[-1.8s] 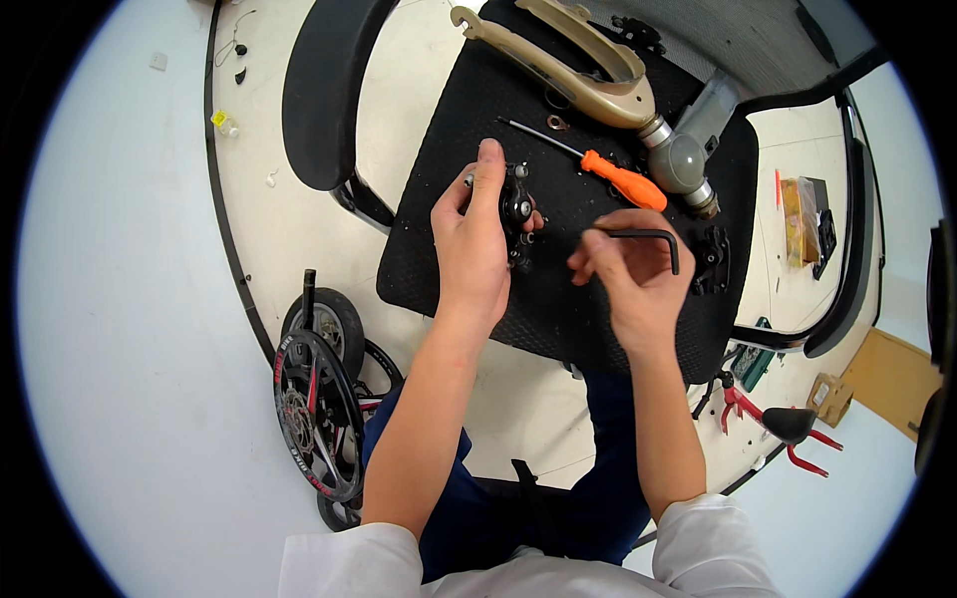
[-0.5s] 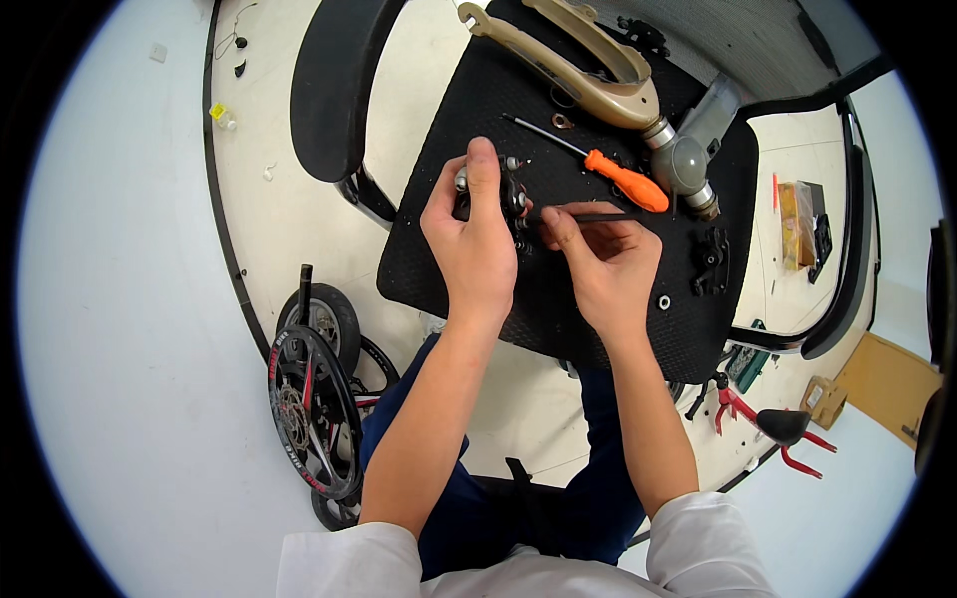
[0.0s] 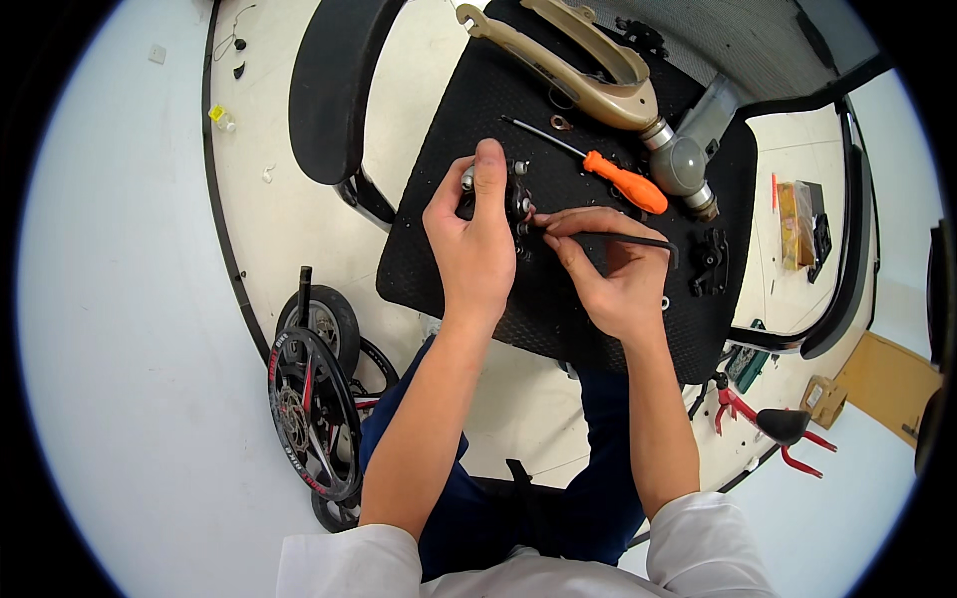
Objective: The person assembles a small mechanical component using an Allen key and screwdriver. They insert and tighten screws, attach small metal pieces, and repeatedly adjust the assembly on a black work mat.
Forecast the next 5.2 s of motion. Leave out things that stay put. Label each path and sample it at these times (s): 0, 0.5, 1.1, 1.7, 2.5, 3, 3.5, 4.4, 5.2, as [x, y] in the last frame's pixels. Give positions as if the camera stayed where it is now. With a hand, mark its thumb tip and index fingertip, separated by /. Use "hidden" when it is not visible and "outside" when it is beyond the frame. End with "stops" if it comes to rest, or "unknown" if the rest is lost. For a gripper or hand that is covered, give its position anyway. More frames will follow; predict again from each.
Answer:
left hand: [487, 146]/[511, 172] [480, 147]/[498, 169] [491, 152]/[502, 170] [489, 146]/[505, 169] [470, 143]/[496, 168] [481, 146]/[501, 167] [488, 149]/[500, 169] [473, 148]/[489, 165] [481, 143]/[502, 171]
right hand: [559, 239]/[551, 229] [540, 232]/[536, 224] [545, 234]/[542, 223] [545, 234]/[544, 231] [535, 229]/[533, 222] [544, 241]/[537, 224] [544, 232]/[544, 222] [545, 232]/[543, 218] [549, 251]/[546, 238]

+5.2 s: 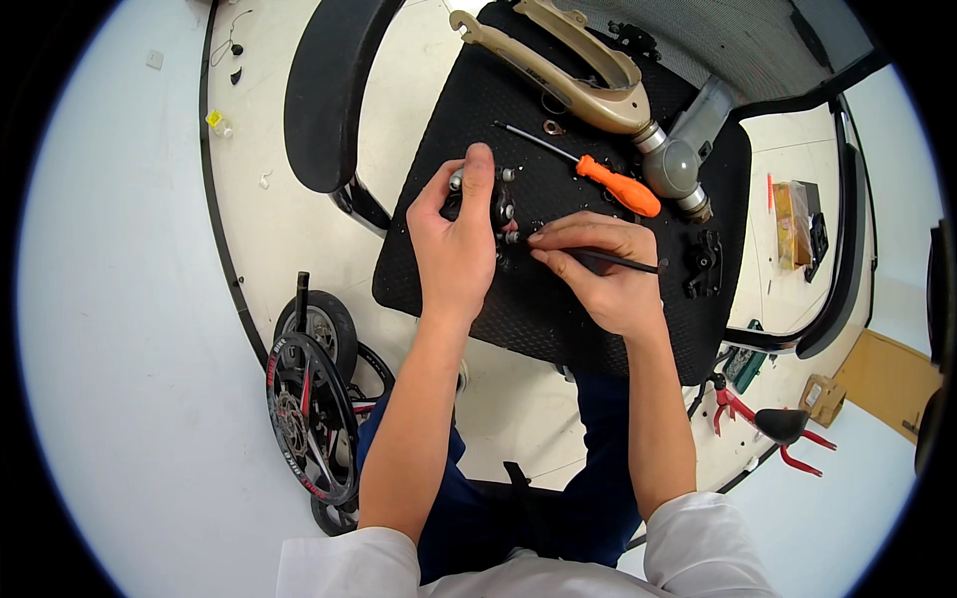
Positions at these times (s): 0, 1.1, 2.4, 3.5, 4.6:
black brake caliper: [501, 208] [506, 210] [506, 207] [472, 204] [475, 213]
black Allen key: [606, 257] [587, 219] [571, 230] [553, 220] [638, 211]
left hand: [474, 148]/[495, 176] [479, 156]/[502, 174] [482, 159]/[498, 176] [433, 149]/[475, 177] [448, 159]/[488, 183]
right hand: [542, 255]/[539, 242] [538, 227]/[530, 241] [521, 242]/[529, 234] [526, 242]/[536, 227] [633, 187]/[608, 192]

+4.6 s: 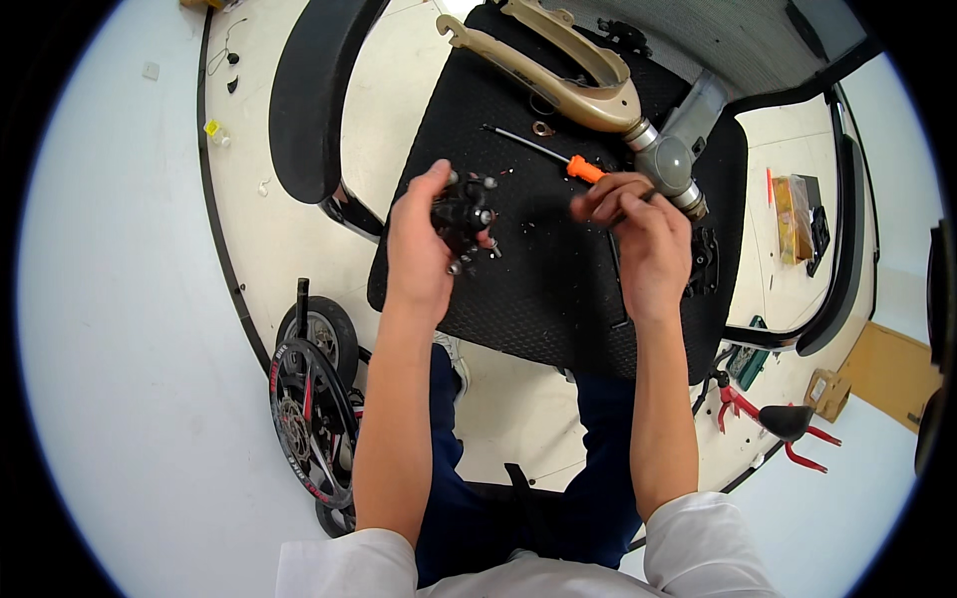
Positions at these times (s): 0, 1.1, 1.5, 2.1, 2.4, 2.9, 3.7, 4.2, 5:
black brake caliper: [464, 218] [492, 241] [515, 264] [507, 235] [498, 237] [509, 236] [494, 231] [499, 227] [507, 229]
black Allen key: [628, 211] [528, 228] [536, 220] [548, 207] [534, 215] [575, 216] [568, 216] [575, 216] [580, 216]
left hand: [434, 166]/[477, 188] [485, 182]/[497, 238] [533, 217]/[516, 272] [502, 173]/[509, 234] [495, 169]/[506, 232] [512, 181]/[506, 229] [446, 172]/[494, 218] [453, 170]/[499, 214] [471, 182]/[504, 211]
right hand: [622, 186]/[596, 193] [523, 231]/[532, 239] [550, 279]/[577, 267] [524, 211]/[532, 232] [521, 221]/[531, 211] [530, 227]/[542, 223] [522, 230]/[530, 224] [526, 231]/[531, 221] [537, 223]/[533, 219]

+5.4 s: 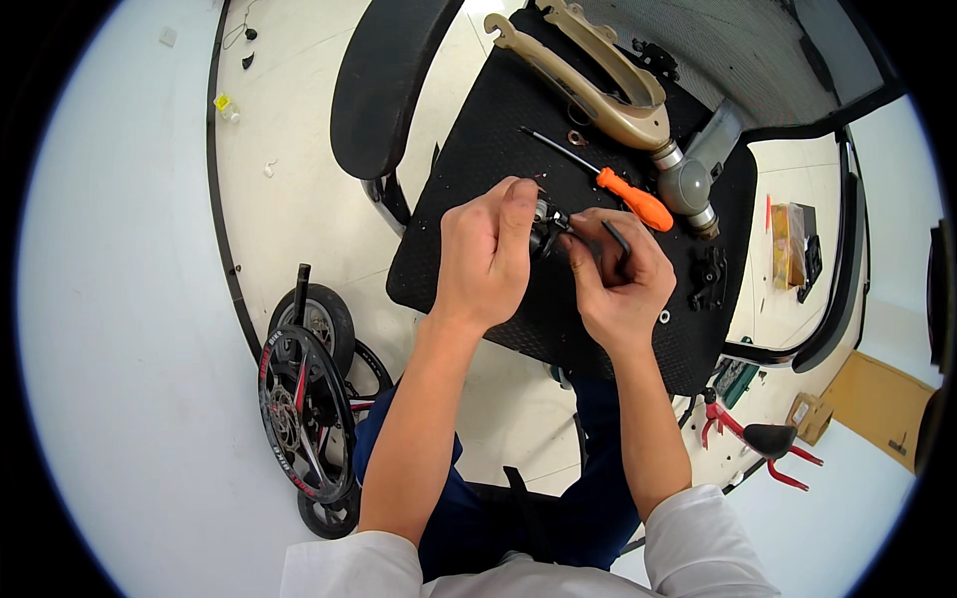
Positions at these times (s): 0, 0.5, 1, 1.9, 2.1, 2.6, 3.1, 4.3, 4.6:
black brake caliper: [544, 227] [551, 233] [523, 224] [567, 244] [571, 246] [539, 229] [556, 234] [532, 236] [532, 233]
black Allen key: [622, 248] [622, 242] [598, 233] [601, 219] [607, 220] [596, 230] [616, 225] [578, 238] [573, 239]
left hand: [515, 181]/[538, 211] [529, 194]/[543, 209] [494, 159]/[532, 217] [557, 199]/[552, 228] [560, 202]/[557, 222] [506, 167]/[547, 208] [531, 193]/[545, 211] [507, 178]/[554, 209] [509, 181]/[543, 216]
right hand: [567, 236]/[578, 215] [571, 235]/[569, 230] [557, 237]/[563, 228] [584, 236]/[579, 227] [591, 236]/[583, 229] [600, 217]/[600, 251] [573, 228]/[574, 223] [582, 242]/[568, 264] [580, 244]/[567, 261]

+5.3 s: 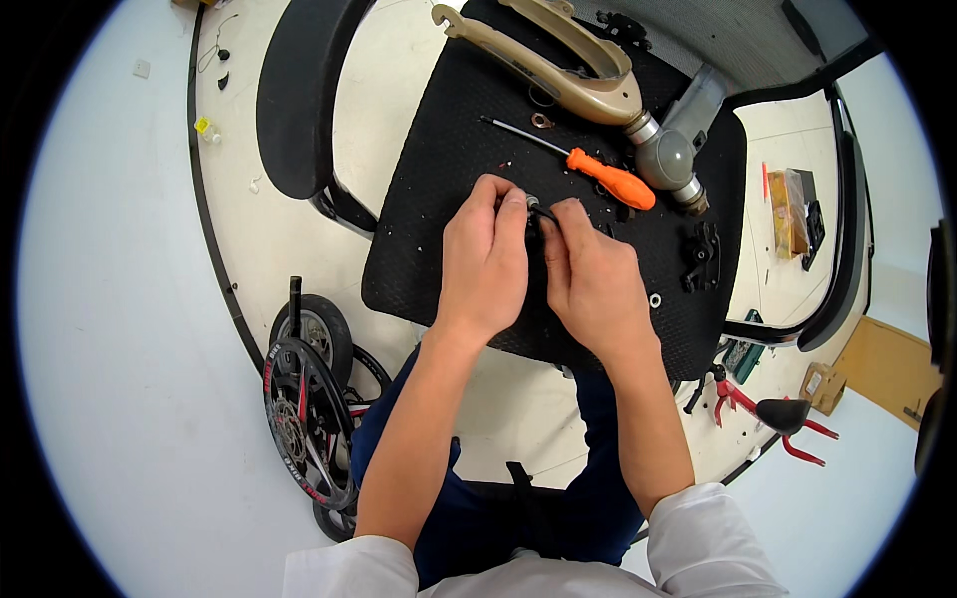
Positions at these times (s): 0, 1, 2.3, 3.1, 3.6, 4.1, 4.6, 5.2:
black brake caliper: [531, 221] [519, 220] [519, 233] [521, 230] [554, 295] [468, 222] [490, 224] [519, 216]
black Allen key: [550, 217] [531, 218] [572, 207] [561, 231] [606, 252] [601, 132] [569, 208] [548, 222]
left hand: [513, 191]/[519, 207] [503, 206]/[504, 226] [486, 200]/[503, 225] [491, 198]/[502, 227] [541, 251]/[554, 277] [439, 175]/[471, 199] [468, 177]/[491, 195] [518, 195]/[511, 189]
right hand: [543, 232]/[557, 224] [529, 242]/[544, 229] [589, 219]/[594, 243] [571, 254]/[572, 270] [623, 240]/[637, 237] [632, 138]/[631, 141] [561, 223]/[562, 231] [552, 240]/[546, 247]

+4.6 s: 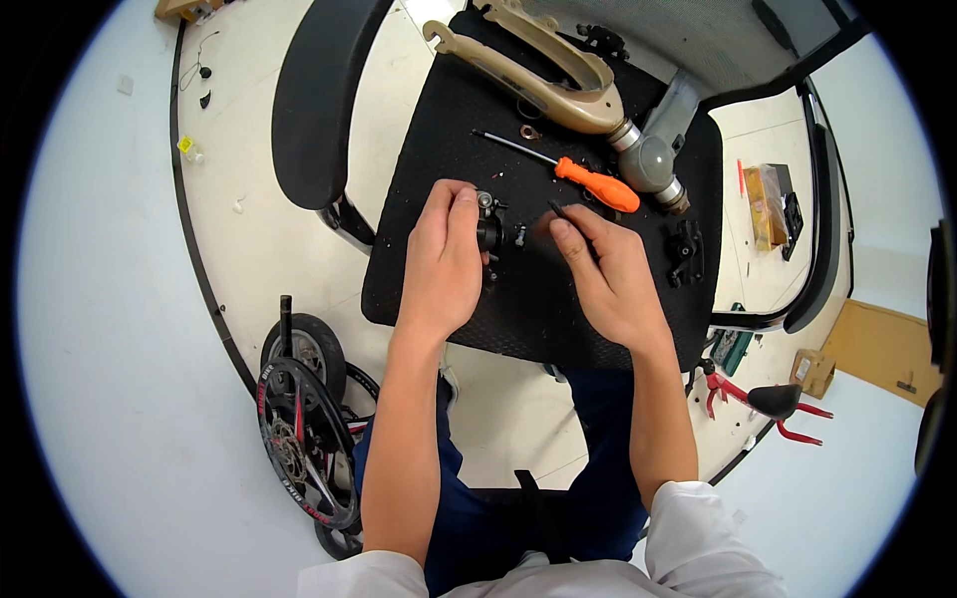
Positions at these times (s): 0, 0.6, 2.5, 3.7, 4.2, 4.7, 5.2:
black brake caliper: [487, 233] [516, 224] [553, 241] hidden [509, 233] [503, 250] hidden
black Allen key: [562, 214] [542, 229] [589, 256] [519, 286] [520, 279] [578, 232] hidden
left hand: [467, 188]/[486, 205] [515, 204]/[506, 198] [550, 224]/[542, 230] [536, 228]/[522, 237] [484, 192]/[494, 214] [483, 194]/[506, 224] [498, 211]/[497, 227]
right hand: [556, 228]/[556, 237] [548, 245]/[542, 253] [634, 165]/[618, 176] [526, 306]/[506, 270] [488, 366]/[491, 323] [627, 233]/[621, 223] [491, 228]/[486, 207]

